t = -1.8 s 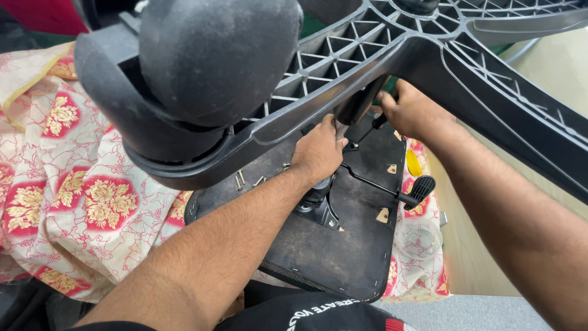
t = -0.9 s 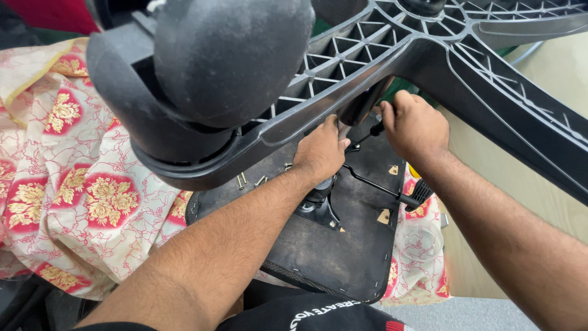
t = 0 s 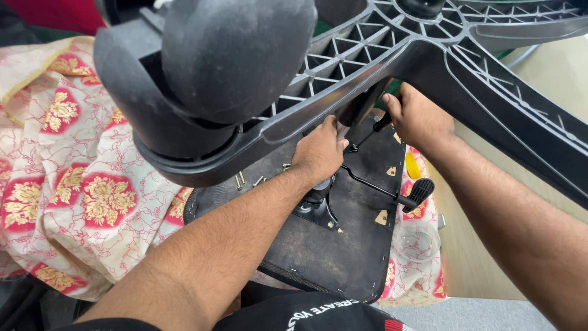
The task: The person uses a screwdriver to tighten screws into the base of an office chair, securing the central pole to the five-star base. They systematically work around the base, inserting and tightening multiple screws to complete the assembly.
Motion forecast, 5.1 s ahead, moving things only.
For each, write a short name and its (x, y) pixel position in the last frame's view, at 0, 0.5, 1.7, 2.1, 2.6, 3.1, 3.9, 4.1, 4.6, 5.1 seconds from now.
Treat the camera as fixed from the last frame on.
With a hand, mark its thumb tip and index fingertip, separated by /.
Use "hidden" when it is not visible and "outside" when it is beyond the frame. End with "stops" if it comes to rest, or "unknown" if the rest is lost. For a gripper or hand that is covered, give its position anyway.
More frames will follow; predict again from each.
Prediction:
right hand: (388, 101)/(400, 98) (375, 102)/(389, 99) (378, 100)/(382, 99) (379, 112)/(387, 110) (373, 98)/(372, 97) (382, 105)/(382, 96) (376, 113)/(385, 107) (373, 107)/(392, 113) (375, 117)/(372, 108) (380, 101)/(377, 97)

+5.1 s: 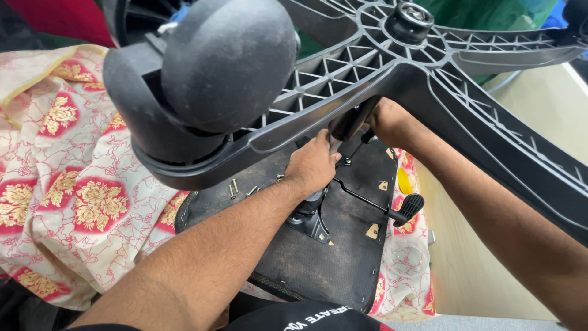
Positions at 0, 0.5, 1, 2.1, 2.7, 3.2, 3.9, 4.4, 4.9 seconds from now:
black five-star chair base with casters: (403, 43) (403, 43) (403, 43) (403, 43) (403, 43) (403, 43) (399, 43) (391, 34) (397, 37)
left hand: (339, 155)/(329, 141) (340, 155)/(329, 141) (339, 155)/(327, 143) (336, 151)/(326, 138) (336, 153)/(324, 139) (413, 119)/(409, 155) (453, 101)/(437, 137) (446, 125)/(431, 155) (440, 112)/(419, 121)
right hand: (372, 117)/(368, 113) (371, 114)/(366, 116) (370, 117)/(382, 116) (368, 119)/(377, 121) (369, 116)/(388, 121) (366, 116)/(370, 127) (378, 133)/(418, 139) (362, 124)/(379, 128) (362, 122)/(366, 118)

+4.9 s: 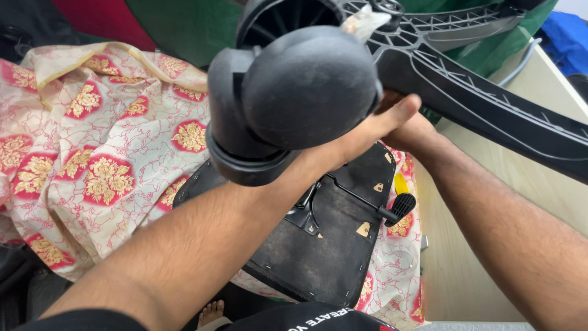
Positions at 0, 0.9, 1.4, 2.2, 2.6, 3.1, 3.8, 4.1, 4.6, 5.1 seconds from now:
left hand: (413, 99)/(400, 112) (341, 134)/(324, 131) (339, 134)/(329, 132) (339, 136)/(327, 131) (338, 136)/(327, 133) (340, 134)/(329, 134) (339, 132)/(326, 132) (339, 134)/(322, 129) (339, 134)/(327, 133) (336, 139)/(325, 133)
right hand: (357, 117)/(364, 115) (372, 125)/(381, 114) (375, 114)/(393, 124) (367, 125)/(383, 123) (371, 125)/(375, 118) (377, 122)/(385, 119) (368, 114)/(383, 117) (367, 126)/(372, 122) (359, 125)/(370, 117) (364, 118)/(368, 120)

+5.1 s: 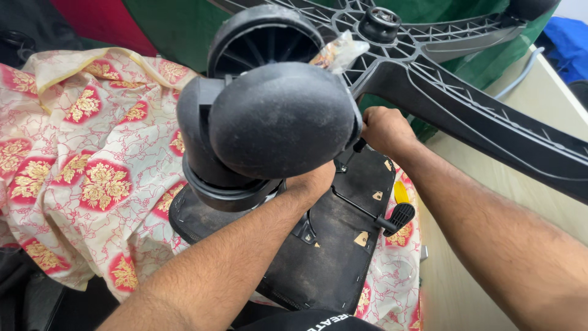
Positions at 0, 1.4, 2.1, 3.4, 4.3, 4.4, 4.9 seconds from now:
black-handled screwdriver: (359, 144) hidden hidden (319, 188) (377, 125) (367, 123) (322, 115)
black five-star chair base with casters: (375, 43) (384, 55) (380, 59) (374, 59) stops
left hand: (332, 146)/(321, 141) (351, 136)/(318, 109) (380, 170)/(376, 102) (268, 212)/(266, 184) (266, 209)/(268, 183) stops
right hand: (360, 126)/(364, 127) (367, 161)/(375, 148) (364, 154)/(367, 125) (329, 190)/(333, 169) (365, 134)/(372, 107) (358, 132)/(364, 100) (331, 110)/(339, 95)

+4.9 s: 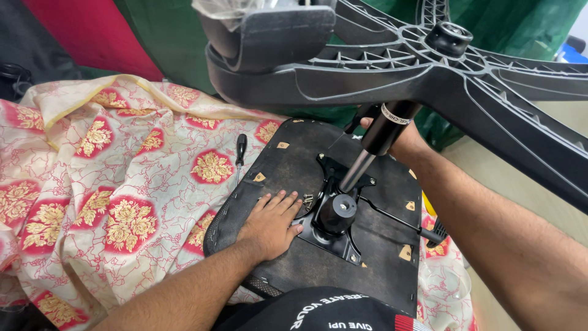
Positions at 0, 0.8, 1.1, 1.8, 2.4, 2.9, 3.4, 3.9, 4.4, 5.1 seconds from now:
black-handled screwdriver: (352, 126) (338, 127) (336, 128) (341, 124) stops
right hand: (363, 120)/(368, 104) (343, 120)/(343, 106) (341, 122)/(343, 115) (355, 104)/(349, 95) (338, 108)/(341, 112) (347, 105)/(345, 105) (355, 92)/(346, 103) (346, 93)/(341, 95) (349, 96)/(343, 98) (351, 96)/(347, 100)

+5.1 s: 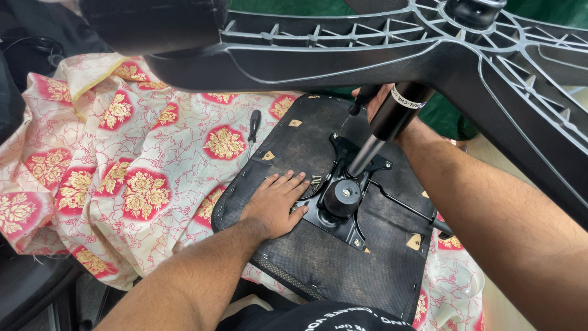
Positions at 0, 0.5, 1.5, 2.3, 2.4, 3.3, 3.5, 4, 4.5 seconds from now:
right hand: (369, 72)/(365, 76) (370, 71)/(361, 73) (366, 66)/(352, 71) (347, 79)/(350, 73) (364, 63)/(349, 70) (360, 65)/(349, 67) (353, 81)/(350, 74) (354, 80)/(350, 78) (346, 78)/(343, 75)

